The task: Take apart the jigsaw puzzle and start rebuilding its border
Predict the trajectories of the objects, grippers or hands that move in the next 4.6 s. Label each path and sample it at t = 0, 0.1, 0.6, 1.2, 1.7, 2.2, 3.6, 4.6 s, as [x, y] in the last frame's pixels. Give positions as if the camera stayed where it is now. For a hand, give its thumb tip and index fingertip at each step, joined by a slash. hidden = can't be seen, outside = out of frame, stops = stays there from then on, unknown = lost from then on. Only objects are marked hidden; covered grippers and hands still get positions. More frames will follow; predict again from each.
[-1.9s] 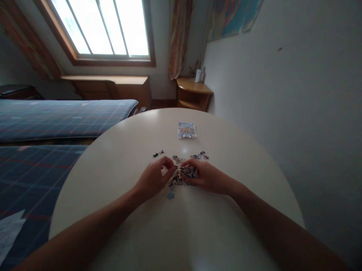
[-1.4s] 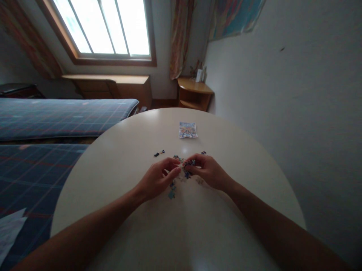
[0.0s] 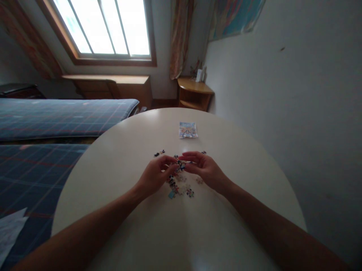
left hand: [179, 166]/[177, 165] [180, 168]/[178, 166] [183, 174]/[181, 174] [185, 175]/[181, 175] [182, 171]/[176, 170] [182, 174]/[179, 168] [180, 164]/[176, 169] [175, 172]/[173, 171]
right hand: [185, 166]/[183, 156] [184, 168]/[183, 156] [185, 171]/[183, 163] [184, 171]/[181, 169] [182, 175]/[176, 168] [183, 167]/[181, 161] [184, 168]/[184, 169] [187, 189]/[189, 180]

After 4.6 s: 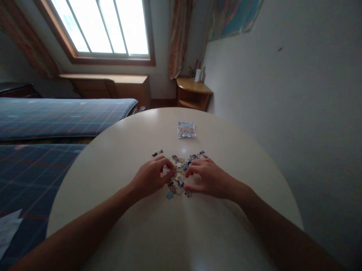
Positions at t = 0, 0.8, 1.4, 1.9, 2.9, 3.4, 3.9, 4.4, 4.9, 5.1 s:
pile of jigsaw puzzle pieces: [179, 174] [182, 172] [183, 169] [183, 169] [178, 169] [175, 168] [174, 166] [173, 168] [172, 171] [177, 172]
left hand: [173, 172]/[171, 171] [180, 184]/[179, 182] [176, 176]/[175, 176] [178, 176]/[181, 169] [167, 170]/[168, 154] [163, 162]/[165, 161] [163, 169]/[165, 161] [163, 156]/[164, 156] [163, 166]/[165, 163] [169, 176]/[170, 165]
right hand: [186, 188]/[188, 180] [186, 185]/[184, 182] [199, 186]/[196, 175] [194, 171]/[191, 159] [188, 173]/[185, 157] [190, 164]/[185, 164] [185, 176]/[181, 174] [184, 186]/[180, 161] [183, 179]/[177, 165] [188, 179]/[187, 154]

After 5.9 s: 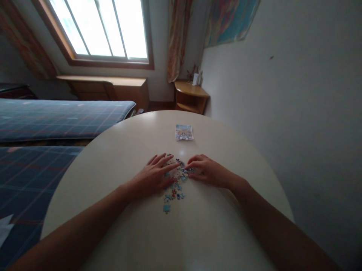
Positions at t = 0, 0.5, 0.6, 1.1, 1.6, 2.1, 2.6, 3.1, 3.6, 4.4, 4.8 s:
pile of jigsaw puzzle pieces: [177, 178] [179, 177] [179, 176] [169, 179] [167, 174] [163, 173] [139, 165] [139, 161] [126, 151] [138, 150] [138, 150]
light blue puzzle piece: [167, 209] [167, 209] [167, 209] [167, 209] [167, 209] [174, 195] [165, 187] hidden hidden hidden hidden
left hand: [173, 180]/[179, 165] [171, 172]/[176, 163] [172, 171]/[177, 162] [165, 163]/[172, 151] [169, 171]/[170, 152] [174, 176]/[170, 151] [144, 143]/[146, 139] [147, 139]/[153, 139] [121, 132]/[131, 134] [159, 156]/[163, 149] [179, 161]/[183, 152]
right hand: [190, 176]/[186, 170] [202, 165]/[190, 163] [200, 167]/[189, 165] [176, 211]/[171, 162] [176, 187]/[179, 161] [168, 213]/[174, 162] [136, 174]/[142, 149] [144, 203]/[150, 157] [121, 166]/[132, 146] [186, 153]/[185, 144] [182, 167]/[182, 152]

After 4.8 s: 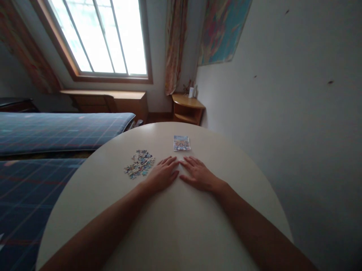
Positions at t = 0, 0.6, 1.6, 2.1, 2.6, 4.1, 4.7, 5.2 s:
pile of jigsaw puzzle pieces: [140, 164] [140, 164] [146, 160] [170, 170] [166, 168] [169, 168] stops
left hand: [177, 172]/[180, 162] [176, 177]/[179, 164] [158, 161]/[153, 152] [171, 169]/[173, 160] [167, 180]/[167, 177] [169, 171]/[170, 165] [170, 171]/[170, 171] [171, 177]/[172, 178]

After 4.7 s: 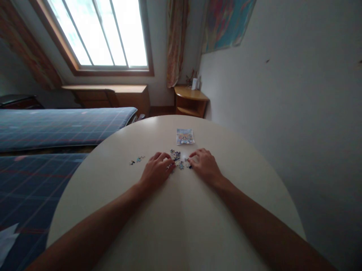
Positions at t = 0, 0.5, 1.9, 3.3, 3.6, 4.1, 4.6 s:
pile of jigsaw puzzle pieces: [176, 161] [175, 162] [175, 164] [169, 166] [169, 166] [170, 166] [172, 165]
left hand: [174, 165]/[174, 165] [175, 171]/[176, 172] [174, 164]/[174, 165] [162, 166]/[162, 165] [162, 165]/[162, 166] [166, 167]/[165, 166] [167, 173]/[168, 171]
right hand: [190, 159]/[190, 157] [179, 171]/[176, 167] [175, 169]/[178, 165] [176, 171]/[170, 160] [177, 173]/[171, 161] stops

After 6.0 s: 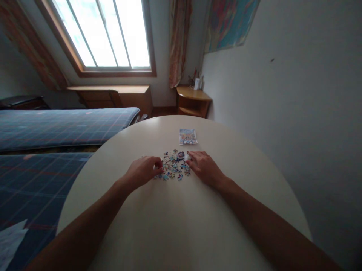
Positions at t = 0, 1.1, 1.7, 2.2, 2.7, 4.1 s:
left hand: [162, 170]/[160, 170] [172, 159]/[172, 160] [162, 161]/[162, 162] [158, 158]/[157, 160] [152, 168]/[151, 167] [144, 178]/[143, 175]
right hand: [187, 161]/[187, 153] [179, 165]/[180, 166] [201, 164]/[201, 165] [194, 163]/[193, 162] [189, 164]/[188, 162] [187, 166]/[186, 164]

